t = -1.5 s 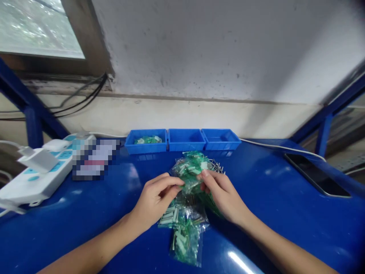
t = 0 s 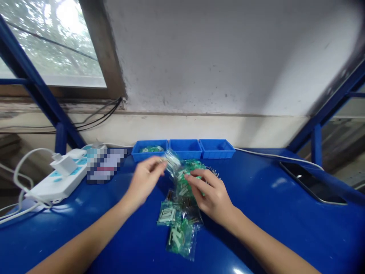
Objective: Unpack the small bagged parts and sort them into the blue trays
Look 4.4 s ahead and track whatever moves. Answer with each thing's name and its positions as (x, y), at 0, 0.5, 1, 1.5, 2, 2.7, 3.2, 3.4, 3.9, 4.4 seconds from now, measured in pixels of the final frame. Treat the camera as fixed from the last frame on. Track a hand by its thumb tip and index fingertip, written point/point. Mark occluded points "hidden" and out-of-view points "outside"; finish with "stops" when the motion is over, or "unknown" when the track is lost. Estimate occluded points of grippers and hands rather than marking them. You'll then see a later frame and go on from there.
small bag of green wall plugs: hidden (187, 188) (183, 181) (182, 173) (180, 180) (184, 180) (158, 133) hidden hidden hidden
left hand: (166, 162)/(166, 165) (159, 177)/(165, 174) (175, 171)/(174, 173) (170, 173)/(170, 173) (174, 172)/(177, 187) (180, 178)/(183, 183) (160, 141)/(157, 131) (177, 177)/(173, 170) (177, 189)/(174, 177) (172, 184)/(181, 189)
right hand: (196, 185)/(185, 178) (201, 170)/(197, 168) (192, 178)/(190, 177) (189, 177)/(190, 190) (193, 187)/(180, 178) (195, 183)/(186, 179) (195, 183)/(189, 177) (204, 171)/(204, 171) (191, 184)/(185, 182) (188, 183)/(187, 176)

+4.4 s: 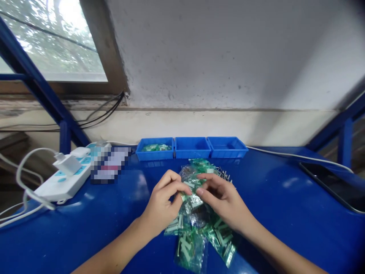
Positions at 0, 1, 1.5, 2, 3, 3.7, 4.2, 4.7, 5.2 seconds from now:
small bag of green wall plugs: (193, 191) (191, 183) (188, 182) (159, 137) hidden hidden hidden hidden hidden
small clear bag of screws: hidden hidden hidden (187, 180) (195, 186) (197, 187) (190, 194) (197, 196) (198, 195)
left hand: (180, 189)/(189, 196) (183, 183)/(187, 176) (179, 177)/(189, 191) (165, 145)/(158, 132) (190, 198)/(194, 201) (185, 193)/(192, 191) (185, 180)/(184, 197) (190, 198)/(194, 194) (191, 202)/(200, 201)
right hand: (197, 189)/(196, 180) (202, 191)/(198, 187) (203, 193)/(192, 181) (211, 184)/(213, 189) (202, 182)/(204, 200) (200, 186)/(202, 200) (201, 197)/(190, 191) (199, 184)/(202, 196) (196, 189)/(195, 189)

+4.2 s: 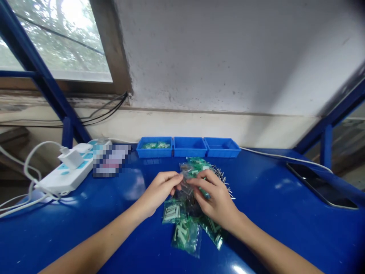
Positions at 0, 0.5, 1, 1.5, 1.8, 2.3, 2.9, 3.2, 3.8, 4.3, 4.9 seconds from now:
small clear bag of screws: (186, 186) (193, 189) (194, 189) (305, 110) (190, 146) stops
small clear bag of screws: hidden hidden hidden hidden (183, 172) (182, 171) (184, 173) (179, 173) (188, 173) (166, 176) (242, 130)
left hand: (183, 173)/(181, 189) (186, 189)/(190, 186) (187, 191)/(196, 191) (178, 176)/(178, 171) (175, 172)/(176, 174) (176, 168)/(181, 176) (174, 178)/(180, 176) (172, 168)/(177, 178) (180, 178)/(183, 176) (163, 174)/(163, 178) (169, 180)/(173, 180)
right hand: (197, 188)/(186, 183) (195, 176)/(197, 187) (192, 181)/(191, 181) (243, 131)/(235, 122) (193, 159)/(194, 170) (190, 172)/(185, 170) (188, 167)/(188, 173) (188, 178)/(181, 178) (193, 165)/(188, 171) (174, 183)/(168, 180) (252, 135)/(251, 135)

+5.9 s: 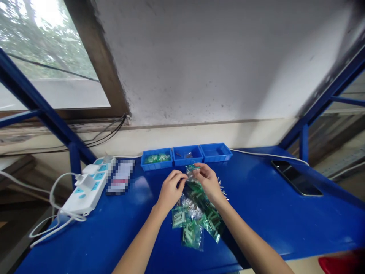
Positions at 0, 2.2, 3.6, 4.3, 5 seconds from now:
small clear bag of screws: (192, 173) (183, 177) hidden hidden hidden
small clear bag of screws: hidden hidden (188, 201) (183, 178) (176, 177)
right hand: (194, 171)/(193, 166) (188, 176)/(185, 178) (201, 165)/(197, 160) (184, 172)/(185, 171) (181, 179)/(178, 180)

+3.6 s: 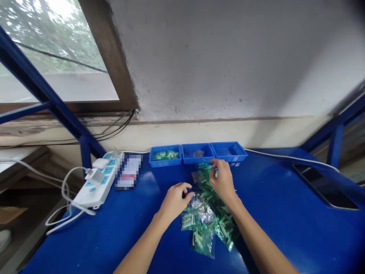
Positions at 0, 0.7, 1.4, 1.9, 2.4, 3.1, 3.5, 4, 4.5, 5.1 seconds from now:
small clear bag of screws: (196, 202) (191, 178) (184, 176) (186, 176) (187, 179) (183, 179) (189, 177) (311, 146) hidden hidden
left hand: (190, 192)/(191, 189) (185, 184)/(187, 184) (180, 179)/(182, 179) (182, 181)/(186, 183) (182, 178)/(182, 181) (176, 174)/(184, 182) (184, 182)/(187, 179) (186, 199)/(186, 192) (180, 190)/(180, 184) (179, 189)/(178, 187)
right hand: (212, 166)/(207, 159) (194, 172)/(194, 170) (190, 180)/(187, 180) (191, 179)/(186, 180) (196, 181)/(185, 176) (195, 180)/(187, 178) (194, 174)/(192, 182) (288, 156)/(298, 150) (201, 175)/(199, 170) (190, 186)/(187, 181)

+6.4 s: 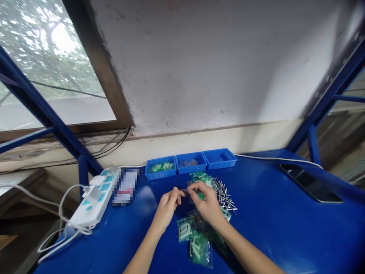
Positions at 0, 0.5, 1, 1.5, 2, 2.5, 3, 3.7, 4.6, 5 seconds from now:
small clear bag of screws: (184, 191) (182, 187) (184, 189) (185, 189) (181, 190) (185, 187) (194, 148) hidden hidden hidden
small bag of green wall plugs: hidden hidden hidden hidden hidden hidden hidden (184, 196) (178, 189) (180, 185)
left hand: (179, 187)/(184, 197) (175, 191)/(179, 191) (177, 185)/(180, 191) (178, 194)/(185, 195) (173, 186)/(181, 193) (182, 197)/(189, 196) (201, 226)/(202, 212) (178, 193)/(182, 196) (171, 185)/(176, 189) (173, 189)/(177, 188)
right hand: (190, 189)/(188, 191) (185, 188)/(182, 195) (191, 192)/(182, 190) (190, 187)/(189, 193) (190, 193)/(187, 194) (189, 184)/(190, 188) (198, 161)/(198, 160) (184, 186)/(183, 184) (187, 194)/(179, 192) (182, 184)/(181, 188)

